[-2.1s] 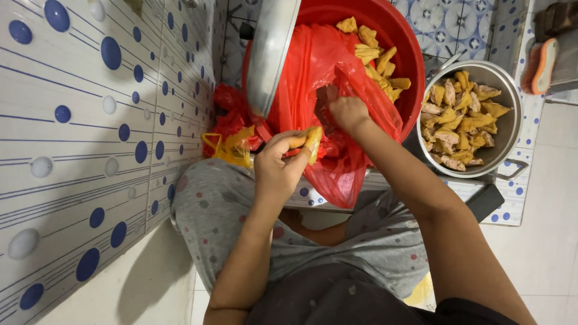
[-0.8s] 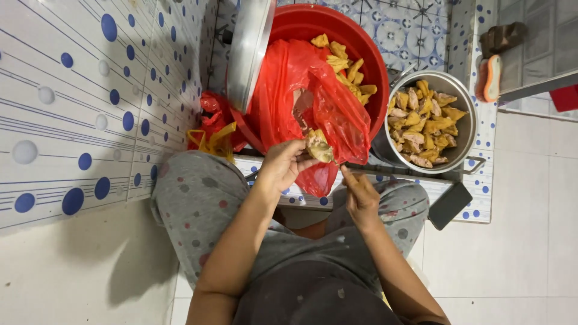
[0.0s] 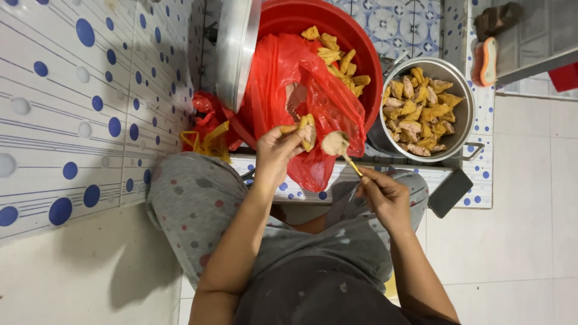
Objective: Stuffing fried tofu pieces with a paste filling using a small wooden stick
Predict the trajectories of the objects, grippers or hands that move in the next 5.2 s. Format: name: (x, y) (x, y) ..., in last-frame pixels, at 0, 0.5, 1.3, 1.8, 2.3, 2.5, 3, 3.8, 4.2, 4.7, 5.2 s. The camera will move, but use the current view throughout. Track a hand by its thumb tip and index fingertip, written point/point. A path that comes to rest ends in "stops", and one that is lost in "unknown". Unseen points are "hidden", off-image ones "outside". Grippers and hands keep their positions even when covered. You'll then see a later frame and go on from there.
small gold spoon: (346, 156) (341, 158) (350, 127) (328, 112) (313, 100) (307, 97) (330, 135) (350, 152) (334, 156) (340, 157) (378, 144)
fried tofu piece: (307, 132) (312, 145) (303, 134) (272, 127) (276, 128) (276, 124) (297, 131) (299, 129) (309, 139) (308, 139) (297, 160)
left hand: (303, 132)/(300, 128) (312, 146)/(306, 139) (297, 127)/(297, 125) (268, 117)/(265, 110) (270, 115)/(266, 109) (271, 111)/(267, 107) (291, 126)/(291, 128) (288, 128)/(289, 126) (307, 138)/(303, 130) (309, 136)/(307, 129) (310, 159)/(311, 151)
right hand: (365, 179)/(360, 169) (363, 178)/(354, 168) (365, 154)/(357, 138) (306, 102)/(302, 90) (307, 102)/(309, 105) (325, 103)/(321, 101) (351, 155)/(345, 144) (366, 179)/(360, 162) (354, 175)/(346, 165) (363, 176)/(353, 166) (396, 167)/(387, 154)

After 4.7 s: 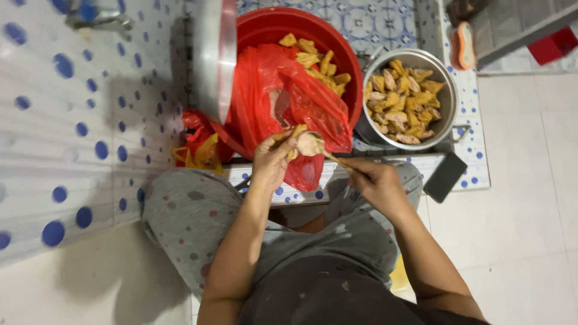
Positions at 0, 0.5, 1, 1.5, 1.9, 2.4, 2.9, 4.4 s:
small gold spoon: (325, 153) (363, 137) (340, 140) (316, 131) (343, 148) (383, 119) (388, 123) (331, 119)
fried tofu piece: (297, 142) (291, 163) (381, 105) (436, 108) stops
left hand: (295, 138)/(292, 131) (301, 160)/(301, 152) (411, 81)/(400, 93) (456, 101)/(441, 93) (440, 44)/(435, 40) (333, 72)/(347, 82) (345, 81)/(341, 87) (310, 151)/(310, 144)
right hand: (350, 169)/(339, 160) (383, 157)/(373, 145) (351, 153)/(347, 145) (340, 159)/(336, 161) (348, 160)/(342, 145) (382, 137)/(377, 133) (385, 141)/(380, 136) (313, 150)/(322, 143)

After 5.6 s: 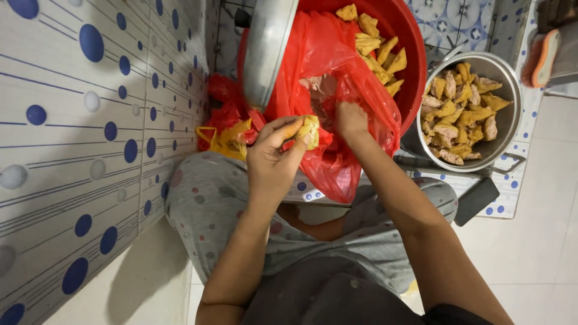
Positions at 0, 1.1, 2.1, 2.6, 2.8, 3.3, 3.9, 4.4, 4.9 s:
small gold spoon: hidden (402, 97) (364, 109) (345, 115) (344, 117) (378, 113) (359, 141) (363, 160) (384, 157)
fried tofu piece: (308, 132) (306, 130) (308, 129) (309, 130) (309, 129) (317, 118) (330, 132) (336, 142) (324, 125)
red plastic bag of paste: (327, 99) (342, 101) stops
left hand: (308, 140)/(299, 120) (305, 139)/(296, 120) (305, 144)/(298, 123) (305, 143)/(298, 124) (308, 141)/(299, 121) (316, 127)/(310, 111) (327, 139)/(326, 125) (327, 143)/(331, 134) (317, 130)/(322, 119)
right hand: (340, 116)/(341, 115) (402, 126)/(400, 127) (367, 128)/(364, 127) (366, 121)/(365, 121) (365, 119)/(357, 118) (408, 135)/(399, 127) (381, 175)/(377, 161) (389, 188)/(379, 175) (418, 188)/(403, 172)

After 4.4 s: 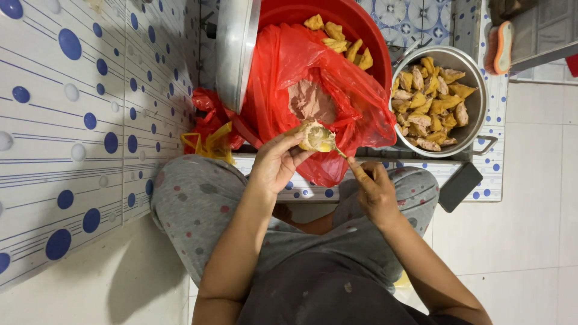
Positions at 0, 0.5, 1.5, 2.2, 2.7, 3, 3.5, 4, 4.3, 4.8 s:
small gold spoon: (335, 149) (355, 145) (361, 150) (352, 140) (333, 149) (345, 157) (337, 153) (334, 153) (331, 146) (352, 134)
fried tofu piece: (312, 137) (299, 123) (315, 135) (305, 136) (380, 89) (413, 77) stops
fried tofu piece: hidden hidden hidden hidden hidden hidden hidden hidden (385, 42) (350, 132)
left hand: (299, 135)/(303, 128) (289, 124)/(293, 114) (317, 142)/(313, 121) (311, 130)/(318, 126) (428, 79)/(417, 70) (447, 97)/(435, 75) (416, 25)/(409, 29) (371, 69)/(366, 46) (382, 53)/(387, 32) (348, 141)/(342, 101)
right hand: (363, 172)/(351, 160) (390, 171)/(374, 156) (389, 173)/(381, 162) (375, 163)/(368, 151) (344, 162)/(341, 154) (347, 164)/(344, 154) (348, 167)/(343, 157) (347, 165)/(341, 156) (345, 162)/(340, 155) (354, 159)/(351, 155)

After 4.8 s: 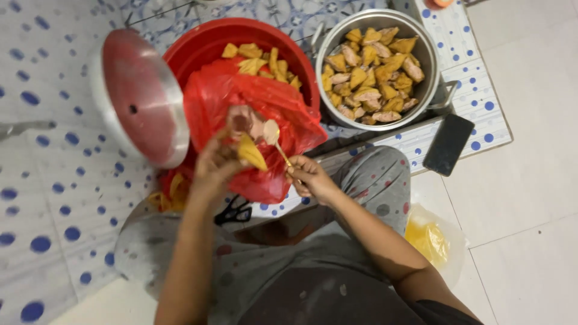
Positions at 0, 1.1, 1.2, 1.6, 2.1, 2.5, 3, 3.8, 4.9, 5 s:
small gold spoon: (277, 146) (255, 156) (253, 157) (249, 161) (250, 133) (255, 131) (260, 128) (235, 168) (273, 169) (269, 171)
fried tofu piece: (251, 153) (273, 178) (272, 177) (274, 185) (244, 168) (238, 165) (236, 165) (247, 163) stops
left hand: (248, 163)/(233, 129) (250, 192)/(251, 177) (246, 191)/(249, 177) (246, 195)/(245, 186) (213, 179)/(212, 172) (199, 181)/(196, 173) (195, 180)/(194, 172) (207, 173)/(213, 168) (199, 178)/(206, 171) (204, 180)/(207, 173)
right hand: (288, 169)/(285, 165) (260, 191)/(263, 179) (261, 192)/(262, 178) (258, 194)/(258, 182) (266, 136)/(258, 131) (268, 124)/(267, 122) (279, 130)/(276, 129) (260, 186)/(248, 176) (301, 187)/(283, 177) (292, 189)/(280, 180)

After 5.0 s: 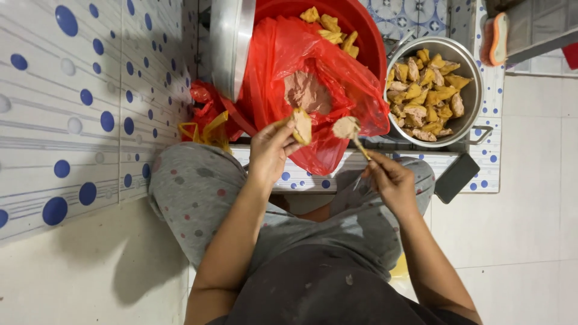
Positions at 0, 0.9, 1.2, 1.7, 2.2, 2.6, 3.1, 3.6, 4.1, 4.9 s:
small gold spoon: (356, 141) (347, 143) (339, 153) (344, 141) (360, 134) (324, 146) (313, 137) (331, 140) (329, 142) (364, 117)
fried tofu piece: (302, 126) (309, 138) (312, 144) (311, 149) (287, 132) (364, 74) (449, 72) (440, 77) stops
fried tofu piece: hidden hidden hidden hidden hidden hidden hidden hidden (368, 70) (329, 139)
left hand: (292, 124)/(292, 120) (309, 136)/(306, 125) (310, 140)/(307, 129) (312, 141)/(312, 135) (292, 122)/(302, 127) (392, 64)/(383, 58) (478, 76)/(461, 54) (344, 24)/(341, 26) (368, 72)/(366, 65) (332, 149)/(325, 130)
right hand: (372, 165)/(365, 152) (374, 165)/(363, 155) (365, 169)/(352, 162) (376, 160)/(361, 149) (375, 157)/(368, 142) (342, 161)/(335, 153) (348, 167)/(347, 171) (350, 157)/(341, 146) (345, 155)/(339, 148) (348, 143)/(352, 137)

